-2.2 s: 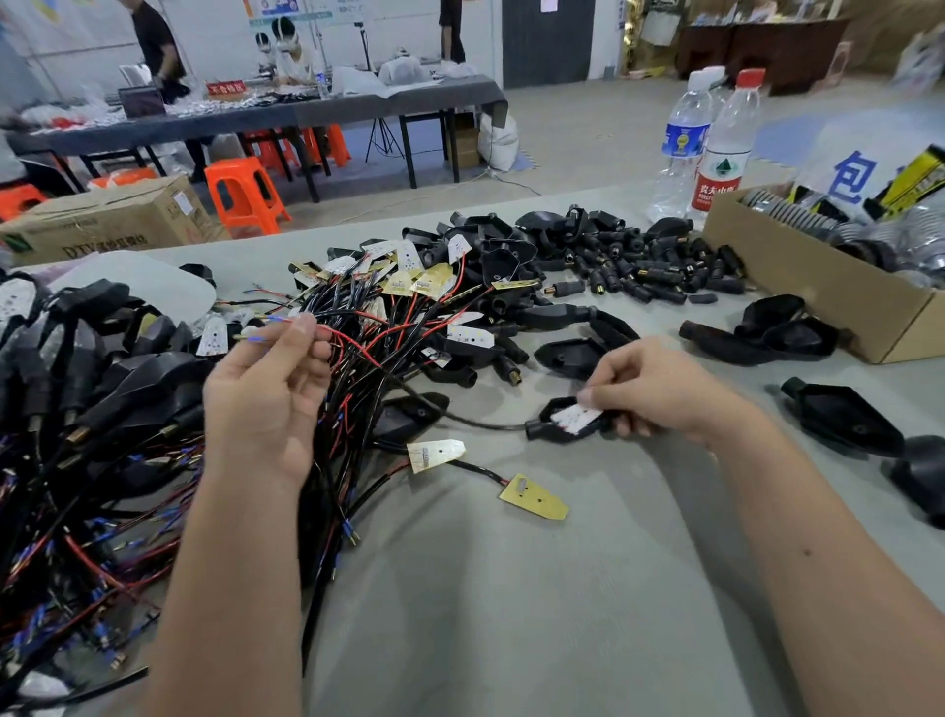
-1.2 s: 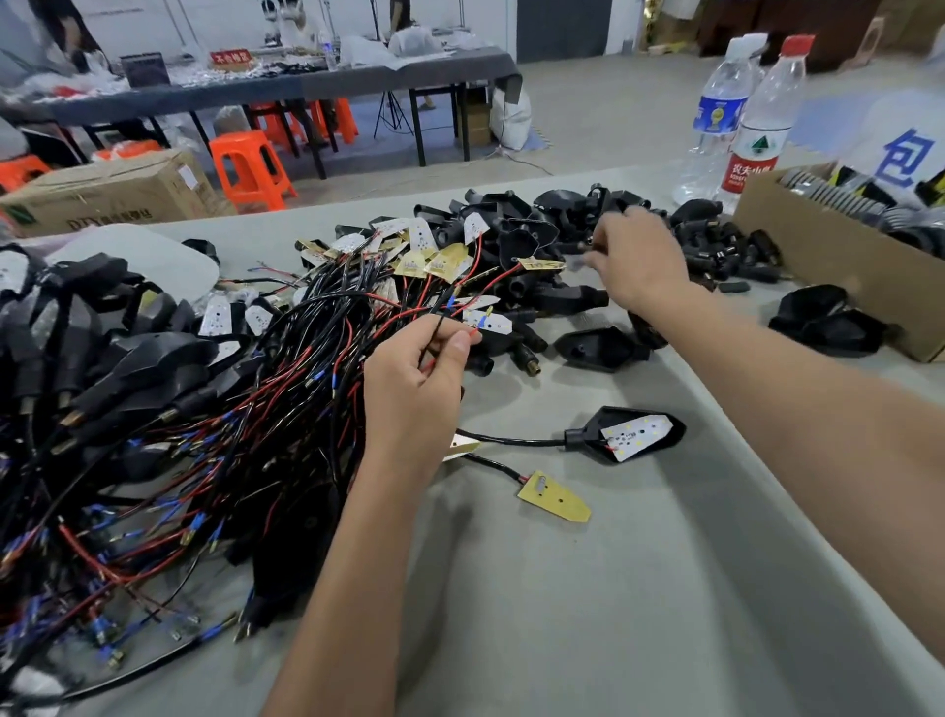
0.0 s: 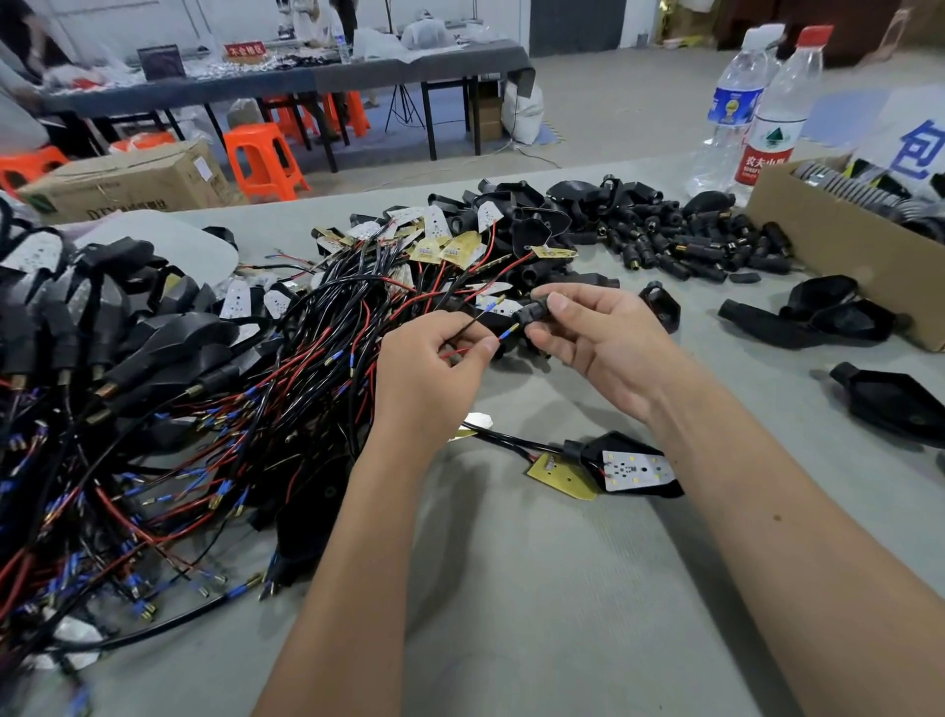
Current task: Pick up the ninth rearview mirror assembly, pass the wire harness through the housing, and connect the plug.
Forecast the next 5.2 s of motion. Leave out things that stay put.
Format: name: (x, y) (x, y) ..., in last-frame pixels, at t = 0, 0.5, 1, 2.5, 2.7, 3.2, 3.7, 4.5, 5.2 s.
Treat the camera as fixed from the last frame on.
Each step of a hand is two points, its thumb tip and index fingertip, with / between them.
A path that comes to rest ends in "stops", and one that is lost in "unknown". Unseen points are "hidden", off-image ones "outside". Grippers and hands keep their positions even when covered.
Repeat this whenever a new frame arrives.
black mirror housing with wired white board: (628, 466) (630, 464) (628, 467) (621, 467) (621, 467) (620, 469) (626, 468) (613, 474) (609, 475)
black stem connector with threaded tip: (534, 312) (524, 325) (509, 319) (525, 294) (533, 292) (510, 309) (540, 295) (526, 292) (520, 295)
left hand: (488, 340)/(493, 348) (487, 345)/(493, 356) (477, 327)/(472, 312) (414, 288)/(412, 256) (448, 272)/(465, 258) (479, 286)/(493, 267) (384, 257)/(443, 265) (450, 291)/(461, 273) (480, 317)/(488, 320)
right hand: (548, 304)/(534, 300) (540, 316)/(527, 310) (528, 320)/(521, 304) (526, 286)/(521, 279) (535, 283)/(525, 272) (507, 300)/(490, 296) (545, 278)/(528, 282) (528, 287)/(519, 280) (527, 286)/(513, 286)

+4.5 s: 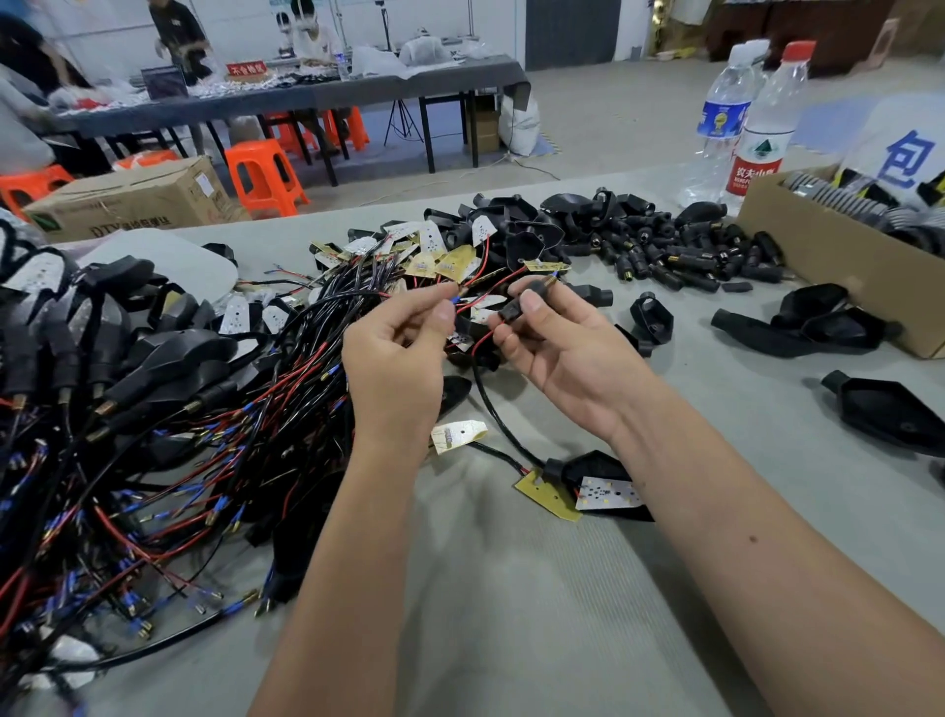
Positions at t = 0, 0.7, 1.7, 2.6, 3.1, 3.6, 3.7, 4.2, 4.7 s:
black mirror housing with wired white board: (605, 485) (602, 486) (606, 484) (613, 490) (616, 496) (618, 501) (618, 504) (624, 509) (647, 535)
black stem connector with threaded tip: (517, 306) (511, 308) (509, 309) (521, 299) (518, 299) (517, 300) (512, 303) (503, 319) (537, 331)
left hand: (443, 306)/(453, 289) (473, 331)/(481, 333) (488, 318)/(471, 315) (476, 324)/(482, 318) (486, 327)/(487, 328) (483, 327)/(484, 316) (492, 324)/(481, 321) (482, 339)/(489, 328) (519, 354)/(543, 360)
right hand: (519, 301)/(510, 294) (518, 300)/(504, 300) (513, 303)/(499, 300) (527, 291)/(510, 291) (523, 292)/(505, 290) (525, 292)/(505, 291) (517, 295)/(498, 294) (523, 287)/(493, 303) (563, 266)/(547, 270)

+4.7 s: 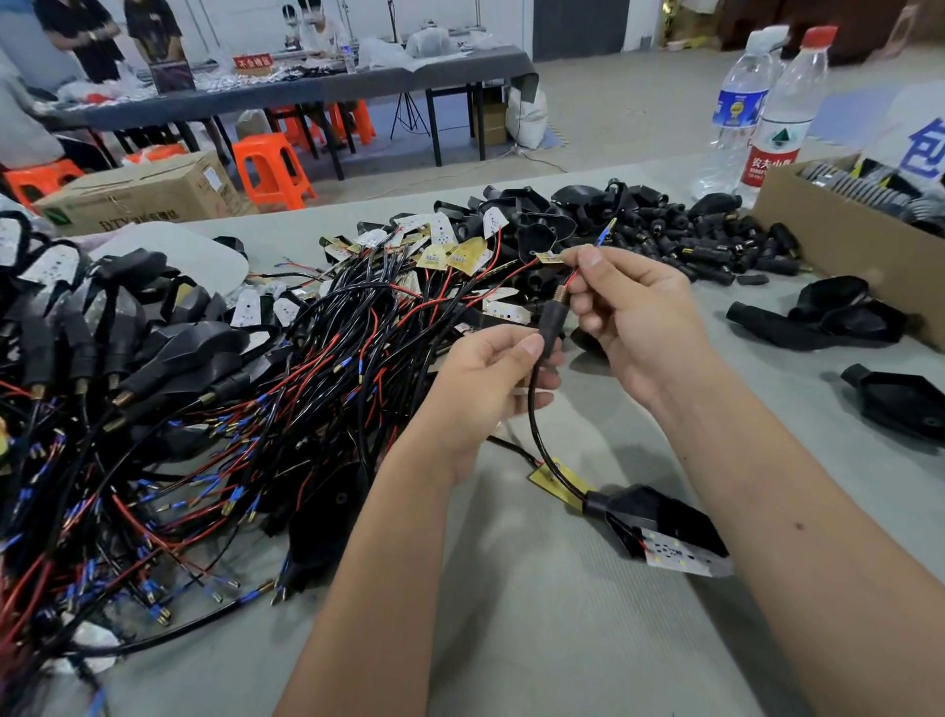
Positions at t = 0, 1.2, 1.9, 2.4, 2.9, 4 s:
black mirror housing with wired white board: (663, 529) (513, 552) (514, 502) (496, 438) (492, 404) (472, 355)
black stem connector with threaded tip: (551, 324) (554, 354) (547, 341) (550, 365) (550, 337) (540, 324)
left hand: (533, 347)/(557, 352) (538, 354)/(549, 381) (536, 350)/(535, 375) (533, 368)/(551, 394) (510, 361)/(525, 380) (479, 342)/(496, 333)
right hand: (578, 258)/(561, 261) (649, 250)/(636, 263) (559, 288)/(553, 301) (632, 257)/(626, 267) (561, 301)/(558, 313) (563, 298)/(552, 298)

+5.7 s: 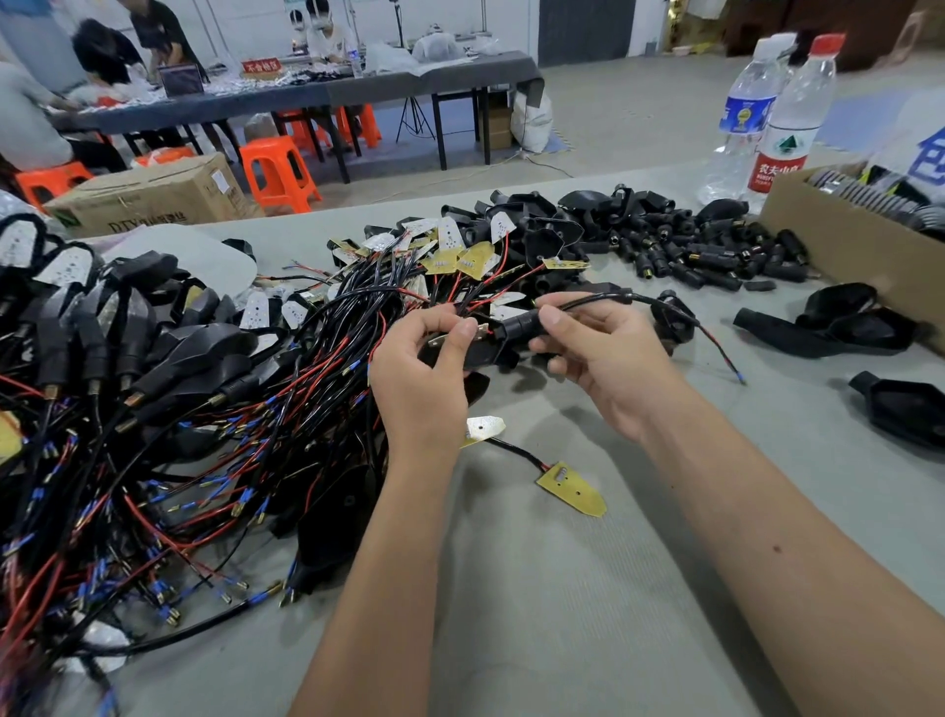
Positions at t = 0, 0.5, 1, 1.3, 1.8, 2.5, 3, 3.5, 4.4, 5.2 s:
black mirror housing with wired white board: (472, 349) (487, 344) (467, 340) (474, 344) (477, 358) (467, 359) (471, 363) (472, 364) (462, 346) (455, 205)
black stem connector with threaded tip: (521, 327) (523, 320) (522, 319) (531, 316) (532, 325) (521, 325) (526, 332) (525, 335) (515, 331) (453, 249)
left hand: (464, 322)/(465, 327) (474, 315)/(472, 330) (457, 331)/(435, 322) (463, 338)/(448, 330) (476, 355)/(464, 346) (463, 353)/(452, 347) (468, 356)/(456, 350) (469, 358)/(458, 353) (439, 344)/(444, 329) (457, 338)/(466, 348)
right hand: (543, 317)/(540, 310) (542, 318)/(542, 307) (553, 306)/(537, 306) (562, 299)/(546, 297) (585, 283)/(560, 295) (632, 269)/(616, 285) (622, 271)/(602, 293) (598, 283)/(579, 302) (556, 290)/(560, 345) (438, 258)/(443, 275)

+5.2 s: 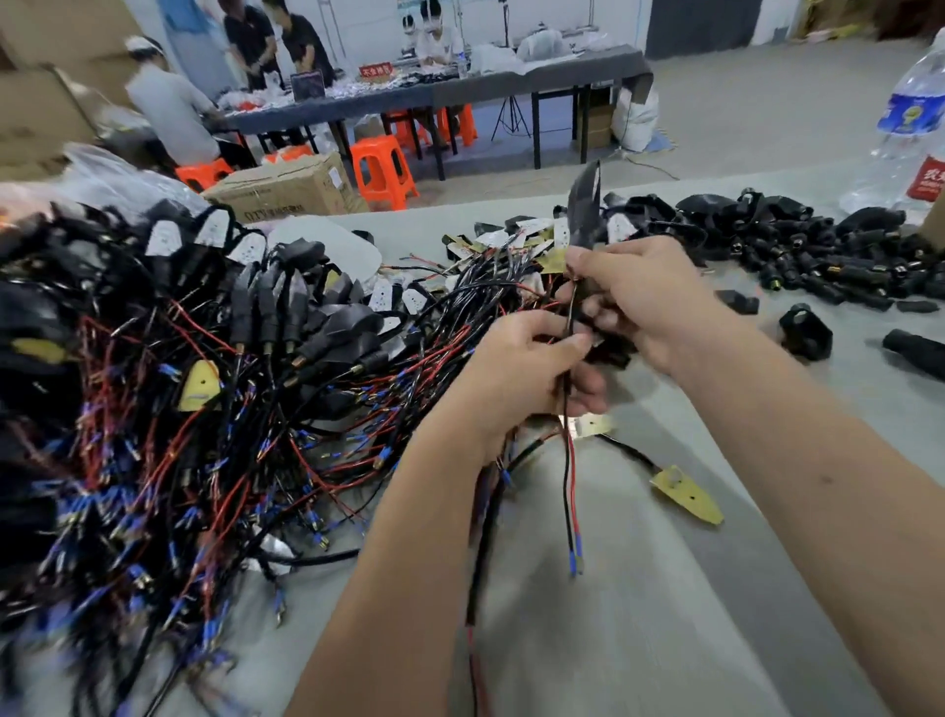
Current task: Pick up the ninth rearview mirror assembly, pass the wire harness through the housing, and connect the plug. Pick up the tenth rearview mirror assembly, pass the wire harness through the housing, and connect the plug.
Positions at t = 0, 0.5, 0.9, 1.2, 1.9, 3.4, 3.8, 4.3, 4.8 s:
black mirror housing with wired white board: (585, 207) (310, 303) (320, 315) stops
black stem connector with threaded tip: (580, 248) (277, 333) (289, 347) stops
wire harness with yellow-backed board: hidden hidden hidden hidden (600, 359) (793, 270) (722, 291) (700, 293) (705, 285)
black mirror housing shell: (563, 389) (563, 389) (563, 389) (563, 389) (563, 389) (632, 320) (628, 348) (593, 372) (661, 355)
left hand: (581, 333)/(588, 344) (210, 410)/(211, 390) (394, 346)/(394, 343) (468, 332)/(480, 331) (543, 320)/(533, 302) (667, 336)/(621, 319) (633, 321)/(617, 352) (581, 340)/(581, 348) (648, 332)/(629, 347)
right hand: (566, 257)/(568, 273) (262, 337)/(293, 355) (415, 297)/(424, 309) (504, 311)/(513, 300) (637, 400)/(643, 403) (799, 259)/(770, 323) (680, 313)/(650, 341) (655, 327)/(656, 349) (682, 318)/(664, 331)

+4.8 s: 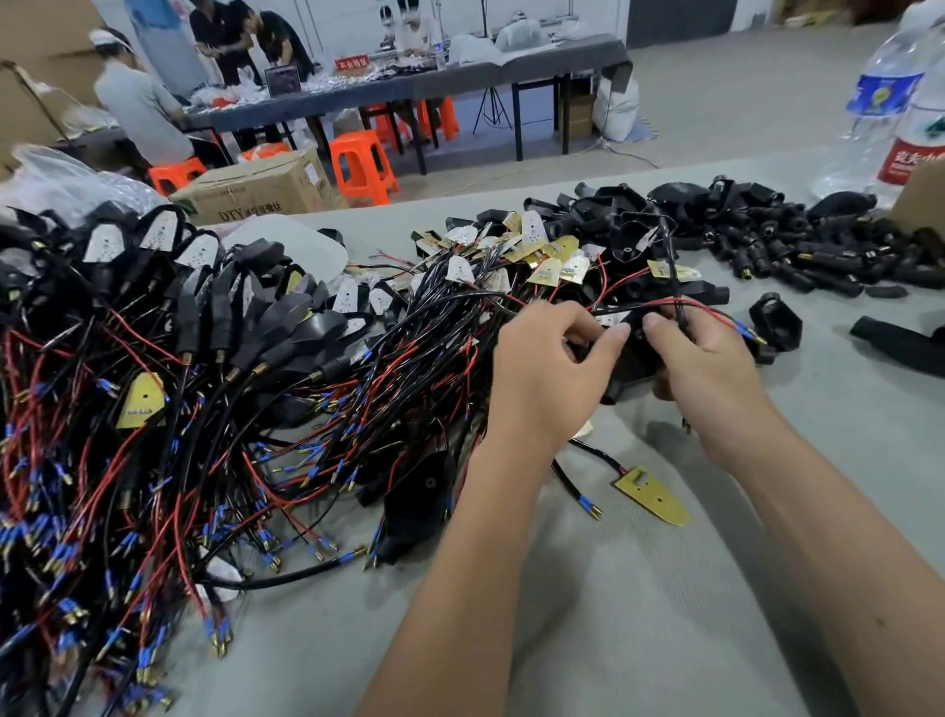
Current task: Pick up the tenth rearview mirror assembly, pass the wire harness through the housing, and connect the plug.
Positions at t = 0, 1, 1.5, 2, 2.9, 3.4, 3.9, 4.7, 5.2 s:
wire harness with yellow-backed board: (673, 278) (778, 274) (773, 277) (761, 292) (735, 310) (626, 305) (543, 357) (622, 304) (604, 314)
black mirror housing shell: (631, 352) (450, 328) (565, 323) (595, 327) (652, 323) (705, 302) (721, 311) (650, 321) (624, 340)
left hand: (616, 329)/(597, 344) (420, 324)/(435, 332) (532, 331)/(552, 334) (558, 329)/(586, 325) (596, 348)/(603, 347) (483, 346)/(493, 350) (434, 349)/(438, 371) (614, 312)/(612, 300) (610, 339)/(592, 329)
right hand: (651, 313)/(633, 327) (694, 270)/(681, 283) (675, 291)/(679, 281) (644, 303)/(641, 297) (628, 316)/(643, 298) (684, 301)/(707, 305) (685, 297)/(696, 283) (602, 358)/(603, 329) (577, 378)/(587, 351)

